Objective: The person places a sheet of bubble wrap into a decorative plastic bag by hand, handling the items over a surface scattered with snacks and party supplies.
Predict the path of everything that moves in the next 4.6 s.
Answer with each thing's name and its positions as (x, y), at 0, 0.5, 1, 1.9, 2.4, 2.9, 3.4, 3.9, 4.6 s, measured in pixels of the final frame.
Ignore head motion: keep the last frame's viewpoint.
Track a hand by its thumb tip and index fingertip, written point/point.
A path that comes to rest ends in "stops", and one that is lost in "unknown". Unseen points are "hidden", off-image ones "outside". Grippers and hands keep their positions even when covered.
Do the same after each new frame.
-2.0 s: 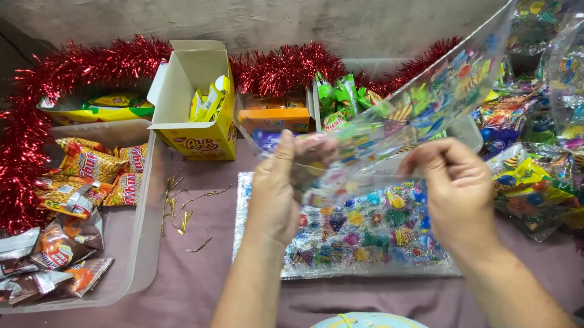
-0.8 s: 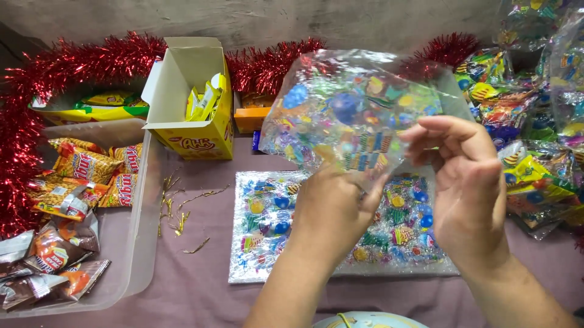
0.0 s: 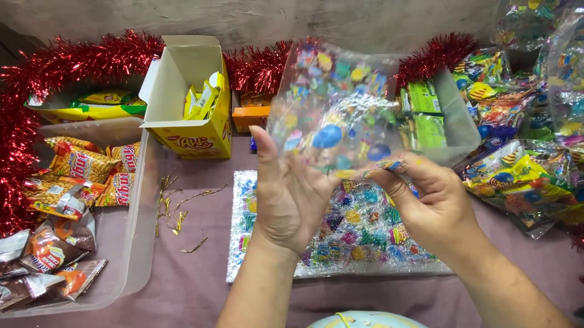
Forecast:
clear plastic bag with colorful balloon print: (338, 109) (328, 87) (351, 100) (387, 104) (389, 129) (376, 135) (397, 101) (400, 115) (392, 104)
left hand: (253, 137)/(304, 105) (267, 118)/(279, 104) (277, 125)/(294, 111) (319, 135)/(335, 140) (385, 194)/(381, 167) (287, 141)/(314, 126) (314, 146)/(321, 127) (264, 140)/(286, 132) (278, 137)/(291, 117)
right hand: (376, 177)/(371, 174) (401, 158)/(371, 181) (381, 172)/(385, 137) (393, 178)/(386, 166) (408, 161)/(413, 158) (383, 180)/(389, 169) (386, 161)/(384, 162) (390, 170)/(393, 179) (405, 168)/(408, 181)

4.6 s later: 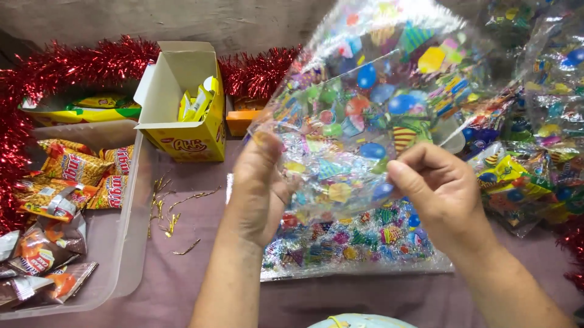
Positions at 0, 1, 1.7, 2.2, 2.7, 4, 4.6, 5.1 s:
clear plastic bag with colorful balloon print: (379, 105) (364, 143) (372, 132) (376, 124) (403, 114) (416, 117) (414, 120) (403, 127)
left hand: (270, 135)/(283, 118) (273, 135)/(276, 148) (261, 158)/(257, 154) (255, 169)/(263, 181) (313, 159)/(333, 161) (320, 151)/(333, 174) (344, 155)/(321, 190) (315, 139)/(310, 173)
right hand: (392, 167)/(396, 179) (363, 197)/(371, 204) (376, 174)/(380, 196) (409, 160)/(412, 184) (421, 136)/(421, 178) (432, 135)/(424, 173) (429, 139)/(420, 179) (417, 148)/(406, 182)

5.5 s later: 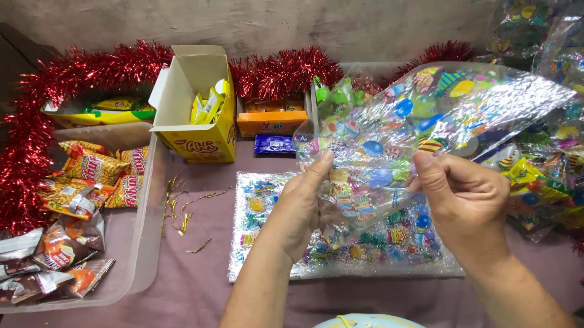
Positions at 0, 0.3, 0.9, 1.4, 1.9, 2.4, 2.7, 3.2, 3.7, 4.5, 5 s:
clear plastic bag with colorful balloon print: (406, 132) (403, 128) (392, 143) (397, 147) (386, 162) (395, 134) (385, 132) (369, 135) (367, 141) (353, 124) (370, 126)
left hand: (329, 154)/(335, 161) (333, 157)/(342, 176) (328, 160)/(351, 165) (345, 159)/(354, 169) (338, 144)/(338, 172) (365, 186)/(329, 132) (354, 170)/(309, 121) (313, 141)/(344, 170) (306, 137)/(314, 164) (285, 132)/(294, 122) (348, 163)/(351, 156)
right hand: (420, 157)/(412, 192) (420, 158)/(408, 190) (405, 167)/(395, 171) (412, 162)/(401, 169) (400, 164)/(395, 184) (434, 131)/(419, 148) (429, 143)/(436, 115) (376, 193)/(371, 192) (371, 193)/(371, 194) (385, 181)/(375, 181) (393, 182)/(389, 163)

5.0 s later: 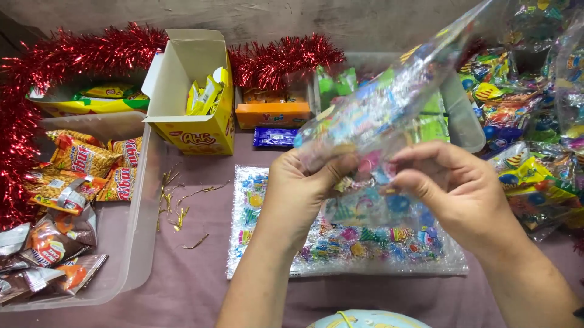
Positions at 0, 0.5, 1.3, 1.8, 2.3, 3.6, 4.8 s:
clear plastic bag with colorful balloon print: (379, 123) (377, 141) (371, 136) (380, 150) (383, 177) (361, 188) (366, 173)
left hand: (355, 162)/(357, 155) (294, 132)/(310, 130) (293, 134)/(314, 130) (327, 129)/(353, 168) (348, 173)/(332, 201) (312, 140)/(343, 140) (370, 225)/(355, 175)
right hand: (400, 181)/(396, 162) (384, 195)/(380, 186) (388, 193)/(381, 174) (418, 148)/(445, 152) (450, 128)/(435, 164) (408, 158)/(385, 175) (399, 168)/(400, 132)

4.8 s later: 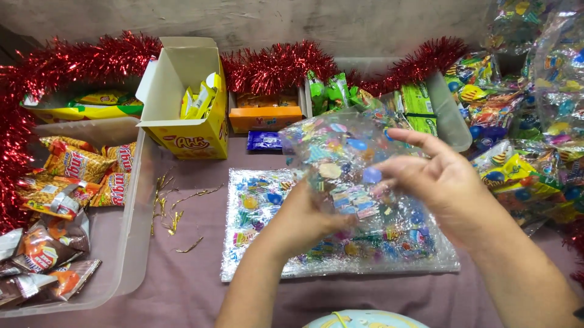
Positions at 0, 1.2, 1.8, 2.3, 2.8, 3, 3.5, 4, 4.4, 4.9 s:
clear plastic bag with colorful balloon print: (356, 173) (357, 192) (347, 196) (346, 192) (334, 189) (329, 185) (338, 185) (356, 157) (372, 139) (371, 143)
left hand: (361, 224)/(346, 176) (315, 162)/(327, 174) (310, 154)/(286, 144) (291, 148)/(299, 156) (284, 147)/(293, 144) (267, 138)/(289, 140) (297, 135)/(287, 154) (303, 143)/(318, 166) (283, 133)/(270, 178) (274, 147)/(292, 149)
right hand: (386, 167)/(388, 133) (365, 204)/(363, 202) (378, 179)/(372, 193) (377, 171)/(373, 192) (373, 182)/(369, 201) (371, 184)/(366, 201) (391, 159)/(377, 184) (440, 146)/(400, 177) (407, 160)/(394, 168) (392, 181)/(382, 185)

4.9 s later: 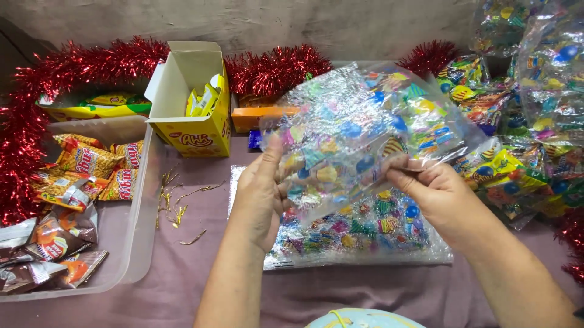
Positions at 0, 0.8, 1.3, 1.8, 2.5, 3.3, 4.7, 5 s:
clear plastic bag with colorful balloon print: (365, 137) (347, 159) (363, 154) (368, 161) (350, 162) (354, 188) (387, 212) (379, 213)
left hand: (274, 138)/(291, 144) (259, 147)/(260, 160) (276, 154)/(289, 166) (231, 151)/(256, 198) (339, 186)/(349, 175) (305, 193)/(288, 214) (338, 207)/(353, 208) (328, 189)/(346, 221)
right hand: (386, 174)/(377, 178) (389, 182)/(381, 183) (403, 175)/(396, 175) (414, 178)/(411, 171) (452, 161)/(431, 164) (449, 190)/(464, 163) (419, 203)/(407, 210) (421, 209)/(412, 217)

